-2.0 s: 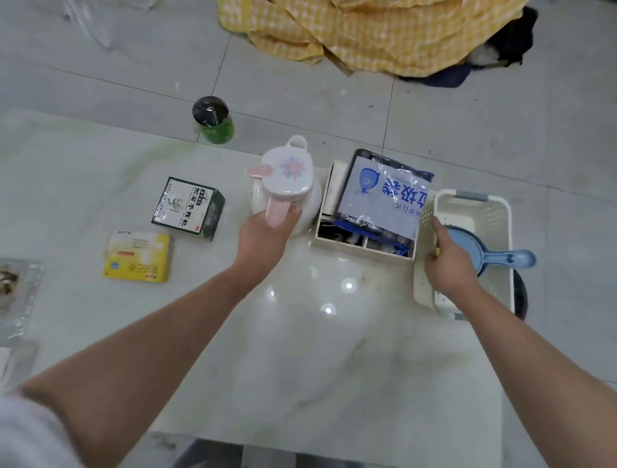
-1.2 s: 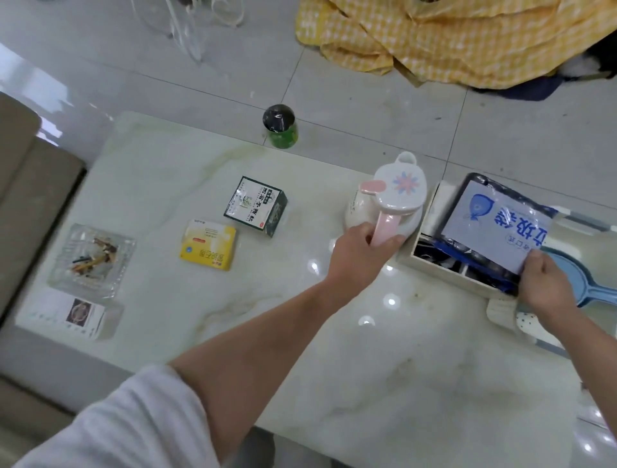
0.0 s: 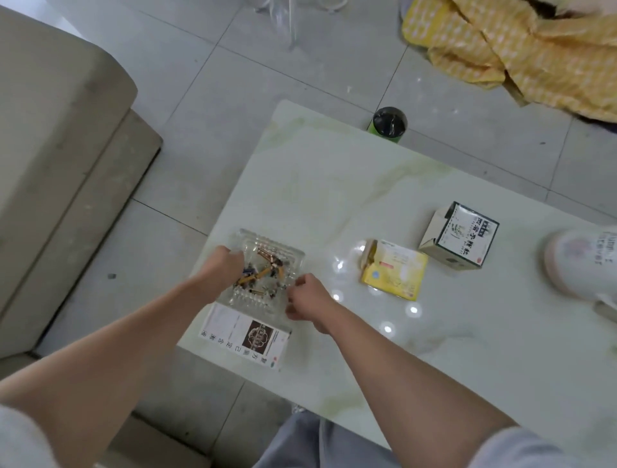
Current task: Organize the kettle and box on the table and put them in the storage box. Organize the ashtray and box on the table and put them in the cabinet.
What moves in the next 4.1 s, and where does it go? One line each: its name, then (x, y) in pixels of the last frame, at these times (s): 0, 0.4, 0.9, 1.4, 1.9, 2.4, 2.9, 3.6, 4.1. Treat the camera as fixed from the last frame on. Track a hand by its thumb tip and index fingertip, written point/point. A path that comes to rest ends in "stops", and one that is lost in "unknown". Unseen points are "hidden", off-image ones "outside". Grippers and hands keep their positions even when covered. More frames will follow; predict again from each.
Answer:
glass ashtray: (264, 271) (303, 212) (299, 146) stops
long white medicine box: (247, 336) (247, 336) (247, 336) (258, 342) (472, 223) (515, 225) (507, 224) stops
left hand: (234, 255)/(234, 262) (270, 202)/(265, 192) (267, 147)/(259, 134) (253, 293)/(230, 303) (436, 209)/(425, 197) (488, 202)/(459, 179) outside unknown
right hand: (290, 289)/(290, 287) (333, 220)/(332, 216) (319, 164)/(330, 168) (280, 324)/(285, 333) (504, 223)/(513, 230) (567, 246)/(560, 254) outside unknown

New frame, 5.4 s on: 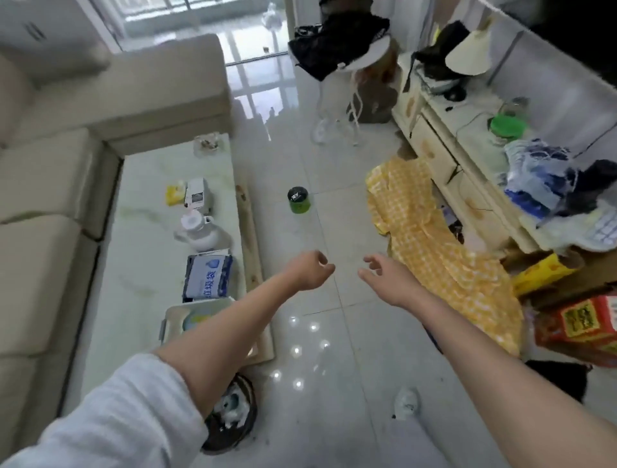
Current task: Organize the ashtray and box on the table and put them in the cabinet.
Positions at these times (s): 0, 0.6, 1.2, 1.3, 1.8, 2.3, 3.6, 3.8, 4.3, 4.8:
blue pack of garbage bags: (207, 276) (207, 276) (207, 276) (207, 276) (206, 277) (228, 255) (263, 234) (260, 234) (263, 253) (262, 260)
cream drawer with wooden handle: hidden hidden (254, 283) (254, 283) (254, 283) (254, 283) (263, 286) (276, 280) (286, 279) (288, 279)
left hand: (334, 265)/(323, 263) (242, 226)/(239, 234) (233, 238)/(225, 243) (236, 243)/(219, 247) (226, 265)/(206, 254) (240, 250)/(234, 243) (270, 277)/(264, 277) (282, 272)/(280, 271) (285, 267)/(276, 265) (286, 266)/(278, 264)
right hand: (357, 270)/(364, 260) (264, 209)/(264, 207) (245, 218)/(240, 216) (242, 229)/(235, 222) (237, 246)/(222, 230) (238, 246)/(221, 230) (258, 225)/(258, 228) (257, 224)/(256, 228) (261, 245)/(258, 244) (266, 248)/(261, 248)

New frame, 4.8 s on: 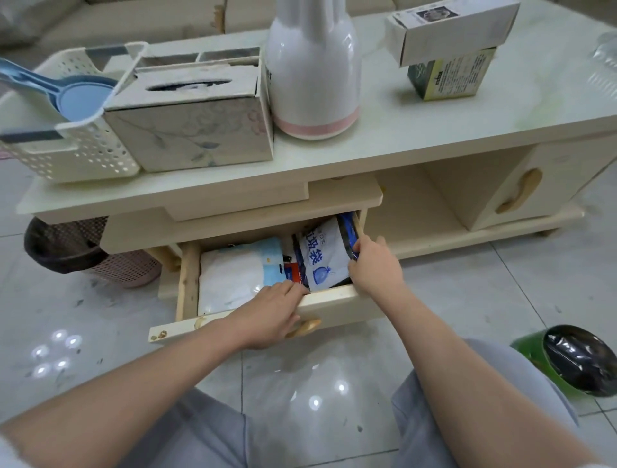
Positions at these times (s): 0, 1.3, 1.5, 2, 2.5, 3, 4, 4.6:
green can with black lid: (569, 361) (569, 361) (569, 361) (569, 361) (569, 361) (569, 361) (569, 361) (570, 283)
cream drawer with wooden handle: (284, 323) (290, 230) (429, 185) stops
cream cabinet door with wooden handle: (545, 183) (545, 183) (545, 183) (565, 172) (575, 176) (598, 176) outside outside
left hand: (303, 313)/(309, 294) (334, 230)/(335, 202) (396, 225)/(407, 196) (406, 205)/(397, 202) (402, 195)/(396, 199) (531, 163)/(586, 141) (549, 145)/(604, 121) (569, 143)/(601, 103)
right hand: (358, 260)/(359, 249) (408, 219)/(406, 216) (482, 211)/(483, 216) (498, 186)/(528, 192) (511, 202)/(550, 206) (527, 219)/(565, 213) (612, 293)/outside (599, 309)/(579, 311)

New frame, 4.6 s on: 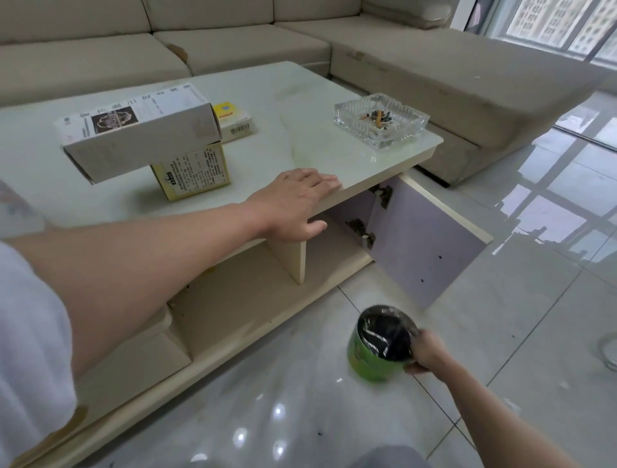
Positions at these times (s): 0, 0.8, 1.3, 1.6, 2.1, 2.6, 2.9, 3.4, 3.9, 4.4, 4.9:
long white medicine box: (140, 132) (140, 132) (140, 132) (140, 132) (140, 132) (140, 132) (177, 119) (183, 138) (173, 225) (175, 215) (318, 280)
green and white medicine box: (191, 171) (191, 171) (191, 171) (191, 171) (191, 171) (191, 171) (191, 171) (186, 185) (185, 152) (223, 170) (380, 251)
green can with black lid: (382, 343) (329, 241) (328, 241) (328, 241) hidden hidden hidden hidden hidden hidden hidden
cream cabinet door with wooden handle: (427, 241) (427, 241) (427, 241) (404, 251) (348, 229) (329, 238) stops
left hand: (327, 220)/(340, 178) (312, 221)/(340, 182) (313, 225)/(340, 182) (316, 225)/(341, 181) (335, 209)/(340, 184) (335, 207)/(337, 191) (195, 132)/(159, 43) (158, 180)/(165, 108) (119, 221)/(184, 174) (185, 191)/(172, 214) (323, 284)/(315, 268)
right hand: (418, 341)/(406, 348) (356, 238)/(352, 238) (433, 292)/(455, 278) (400, 284)/(409, 274) (327, 263)/(337, 240) (347, 197)/(342, 202) (251, 172)/(264, 134) (198, 188)/(199, 133) (205, 183)/(212, 140) (218, 209)/(257, 163) (365, 275)/(407, 249)

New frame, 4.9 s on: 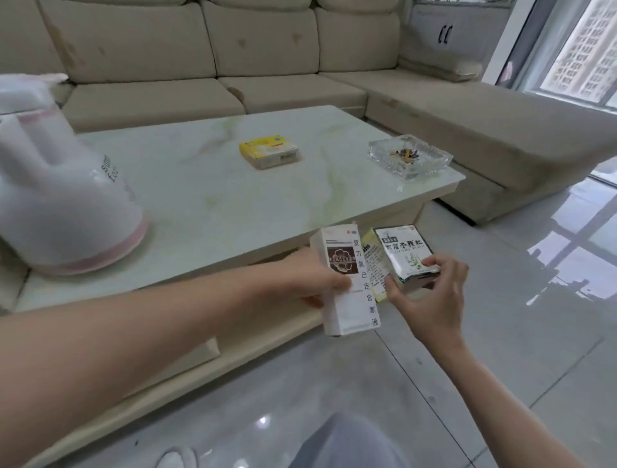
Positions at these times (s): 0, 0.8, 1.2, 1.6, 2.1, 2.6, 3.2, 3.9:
long white medicine box: (345, 280) (271, 307) (260, 300) stops
green and white medicine box: (400, 259) (297, 289) (289, 285) stops
yellow medicine box: (269, 151) (269, 151) (269, 151) (269, 151) (270, 154) (328, 207) (288, 275) (268, 264)
left hand: (349, 284)/(343, 272) (267, 313)/(267, 302) (298, 328)/(305, 309) (278, 202)/(285, 196) (261, 199)/(260, 182) (259, 205)/(263, 191) (266, 208)/(270, 195) (263, 207)/(269, 200)
right hand: (386, 283)/(425, 263) (298, 313)/(308, 291) (326, 290)/(325, 281) (310, 179)/(321, 161) (253, 169)/(282, 159) (322, 247)/(347, 214) (277, 297)/(299, 277) (297, 220)/(314, 232)

